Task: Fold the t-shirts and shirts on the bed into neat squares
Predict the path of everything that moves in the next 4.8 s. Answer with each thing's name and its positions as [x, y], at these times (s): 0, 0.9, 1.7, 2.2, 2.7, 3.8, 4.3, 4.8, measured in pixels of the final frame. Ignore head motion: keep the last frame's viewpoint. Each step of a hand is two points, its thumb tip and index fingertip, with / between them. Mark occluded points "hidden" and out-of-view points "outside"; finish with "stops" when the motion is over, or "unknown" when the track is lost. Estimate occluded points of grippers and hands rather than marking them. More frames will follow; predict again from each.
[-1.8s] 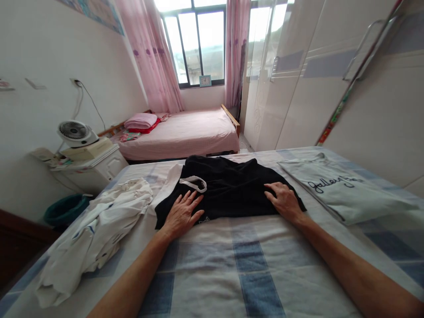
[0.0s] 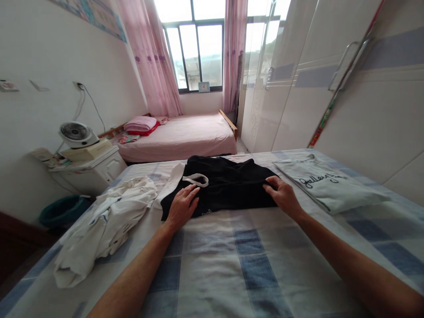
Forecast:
black polo shirt with white collar: [224, 184] [228, 194] [234, 196] [233, 195] [230, 191] [230, 184] stops
left hand: [198, 198]/[201, 188] [185, 172]/[185, 167] [184, 176]/[184, 170] [188, 163]/[188, 163] [189, 154]/[187, 153] [195, 197]/[201, 192] [211, 180]/[215, 183] [183, 186]/[181, 181]
right hand: [264, 185]/[264, 184] [257, 164]/[252, 159] [263, 157]/[266, 158] [254, 157]/[252, 155] [245, 150]/[245, 150] [279, 219]/[270, 218] [273, 177]/[270, 178] [277, 198]/[275, 188]

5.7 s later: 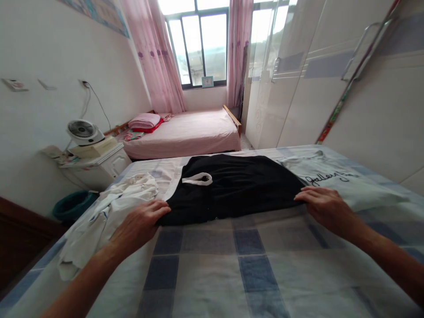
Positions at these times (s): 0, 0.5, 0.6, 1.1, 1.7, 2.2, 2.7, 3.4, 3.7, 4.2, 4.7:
black polo shirt with white collar: [229, 187] [233, 189] [233, 189] [231, 187] [232, 188] [232, 188] [230, 187] [229, 185] [232, 188] [234, 191] [236, 198]
left hand: [153, 218]/[171, 211] [213, 196]/[225, 193] [215, 194]/[224, 191] [212, 194]/[218, 189] [212, 186]/[214, 188] [214, 184]/[215, 183] [231, 207]/[233, 193] [241, 225]/[249, 210] [231, 208]/[234, 196] [196, 176]/[198, 169] [191, 163]/[190, 167]
right hand: [310, 202]/[297, 201] [280, 192]/[278, 187] [279, 193]/[277, 189] [286, 194]/[279, 182] [295, 195]/[283, 192] [289, 195]/[277, 185] [288, 195]/[278, 187] [274, 185]/[274, 187] [250, 199]/[246, 185] [274, 180]/[272, 173] [265, 158]/[264, 155]

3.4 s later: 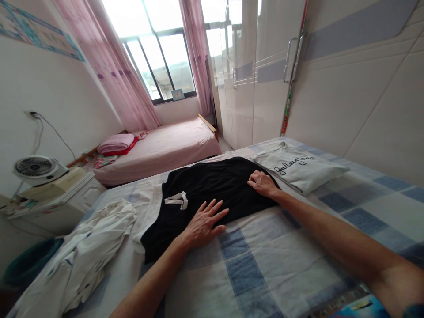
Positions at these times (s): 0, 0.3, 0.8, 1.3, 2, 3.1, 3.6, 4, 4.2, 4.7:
black polo shirt with white collar: [209, 193] [211, 194] [213, 196] [219, 202] [217, 201] stops
left hand: [226, 229]/[230, 212] [213, 215]/[215, 202] [174, 191]/[176, 184] [170, 179]/[170, 183] [175, 166]/[174, 166] [153, 197]/[158, 192] [149, 197]/[150, 201] [167, 199]/[172, 192] [169, 203]/[173, 200] unknown
right hand: [250, 182]/[250, 184] [230, 201]/[225, 189] [249, 177]/[247, 171] [239, 158]/[239, 156] [240, 155]/[238, 154] [260, 171]/[253, 170] [246, 159]/[248, 165] [241, 171]/[237, 164] [245, 179]/[242, 172] [209, 186]/[209, 180]

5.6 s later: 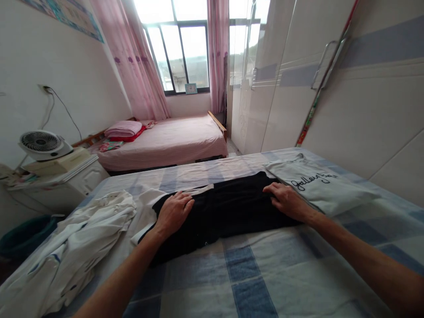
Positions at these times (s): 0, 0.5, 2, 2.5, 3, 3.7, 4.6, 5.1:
black polo shirt with white collar: [222, 209] [222, 209] [223, 212] [223, 212] [223, 212] [226, 211] [252, 202] [265, 205]
left hand: [195, 202]/[198, 198] [211, 200]/[214, 196] unknown
right hand: [272, 199]/[263, 194] [278, 196]/[273, 197] [254, 183]/[258, 176] [254, 182]/[258, 176] [255, 183]/[257, 176] [255, 183]/[257, 177] [270, 176]/[260, 173] [279, 179]/[271, 176]

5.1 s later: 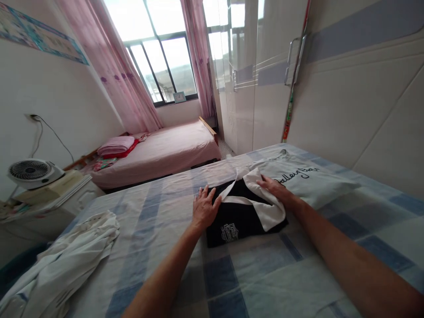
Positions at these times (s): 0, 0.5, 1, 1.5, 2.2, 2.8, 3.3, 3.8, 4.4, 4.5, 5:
black polo shirt with white collar: [244, 210] [240, 209] [215, 192] [175, 169] [196, 209] [199, 208] [199, 208] [200, 207] [203, 208] [201, 208] [200, 210]
left hand: [221, 198]/[218, 190] [209, 194]/[202, 185] [202, 166]/[202, 163] [159, 141]/[162, 132] [169, 210]/[170, 212] [178, 205]/[178, 206] [174, 204]/[172, 205] [177, 199]/[178, 193] unknown
right hand: [257, 181]/[252, 177] [222, 221]/[221, 199] [227, 204]/[228, 172] [208, 141]/[204, 134] [224, 186]/[222, 183] [217, 184]/[218, 177] [216, 182]/[221, 174] [216, 184]/[217, 179] [213, 182]/[215, 181] [213, 182]/[215, 181] [210, 178]/[211, 177]

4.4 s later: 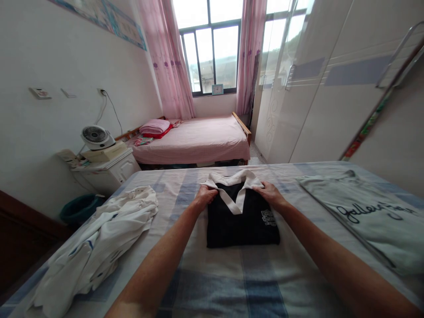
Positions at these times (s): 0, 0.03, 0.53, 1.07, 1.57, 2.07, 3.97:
right hand: [255, 188]/[255, 187] [255, 188]/[255, 187] [252, 182]/[251, 181] [253, 180]/[253, 173] [216, 180]/[209, 174] [219, 171]/[219, 170] [246, 172]/[242, 173]

